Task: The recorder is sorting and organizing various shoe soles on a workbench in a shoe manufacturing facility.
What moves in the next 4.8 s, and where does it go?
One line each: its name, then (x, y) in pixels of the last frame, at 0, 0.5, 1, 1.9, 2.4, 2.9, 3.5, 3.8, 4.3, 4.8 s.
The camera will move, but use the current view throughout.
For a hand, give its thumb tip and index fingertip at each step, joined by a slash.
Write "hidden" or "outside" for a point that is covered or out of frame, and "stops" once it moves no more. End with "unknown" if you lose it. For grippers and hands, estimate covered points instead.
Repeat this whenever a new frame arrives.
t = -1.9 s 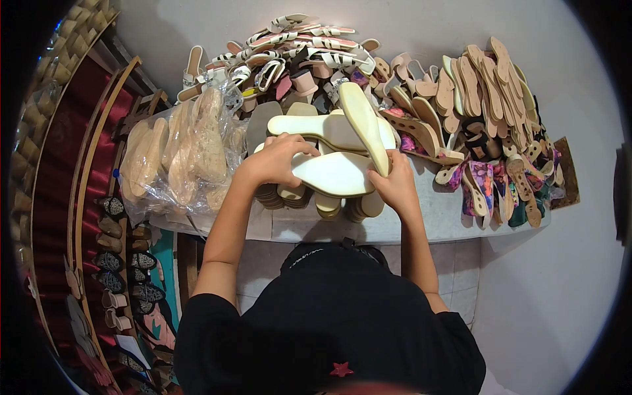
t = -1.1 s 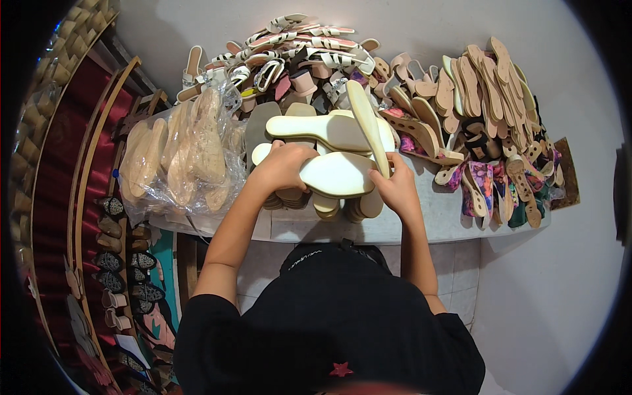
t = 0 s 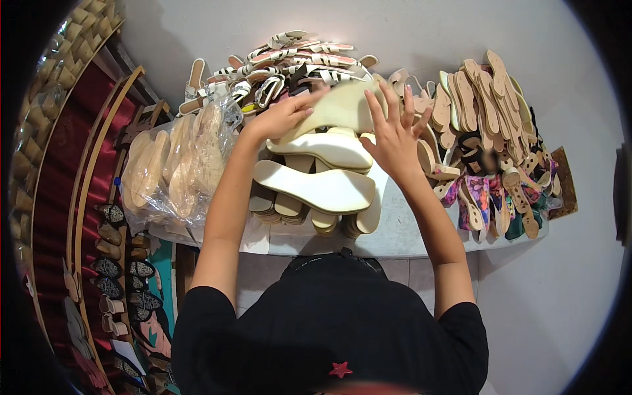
pale yellow shoe sole: (331, 111) (319, 136) (318, 142) (334, 145) stops
scuffed cream sole with tan top: (497, 72) (497, 72) (497, 72) (497, 72) (501, 76) (500, 71) (473, 90) (479, 84) (501, 103) (480, 115)
cream sole with tan top: hidden hidden hidden hidden hidden hidden (505, 88) (504, 82) (508, 78) (480, 124)
left hand: (310, 111)/(328, 86) (303, 151)/(321, 118) (296, 151)/(310, 128) (421, 129)/(423, 103) (489, 139)/(487, 128) (489, 107)/(483, 106) (470, 93)/(474, 100) (471, 101)/(469, 106) (482, 120)/(467, 86) (452, 134)/(437, 101)
right hand: (368, 140)/(368, 92) (352, 158)/(355, 117) (349, 164)/(352, 127) (433, 138)/(439, 117) (487, 95)/(501, 87) (486, 86)/(498, 78) (502, 97)/(513, 100) (504, 89)/(514, 93) (514, 84)/(506, 84) (497, 93)/(483, 97)

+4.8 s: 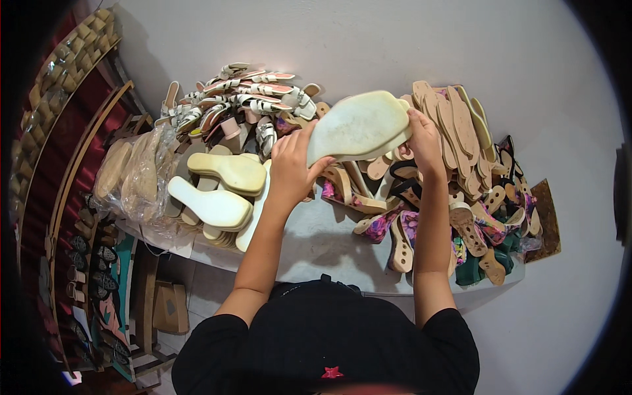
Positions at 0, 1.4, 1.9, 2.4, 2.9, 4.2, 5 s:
scuffed cream sole with tan top: (348, 131) (222, 163) (224, 166) (189, 159) (189, 159) (224, 165) (225, 166)
cream sole with tan top: (387, 146) (320, 140) (313, 153) (215, 174) (204, 196) stops
left hand: (331, 157)/(313, 122) (218, 173)/(227, 148) (224, 176)/(235, 150) (182, 180)/(193, 148) (177, 198)/(185, 171) (197, 163)/(201, 154) (252, 184)/(254, 159)
right hand: (411, 108)/(395, 114) (357, 172)/(365, 165) (349, 186)/(358, 177) (271, 188)/(278, 174) (236, 225)/(255, 181) (267, 183)/(280, 173) (327, 188)/(338, 172)

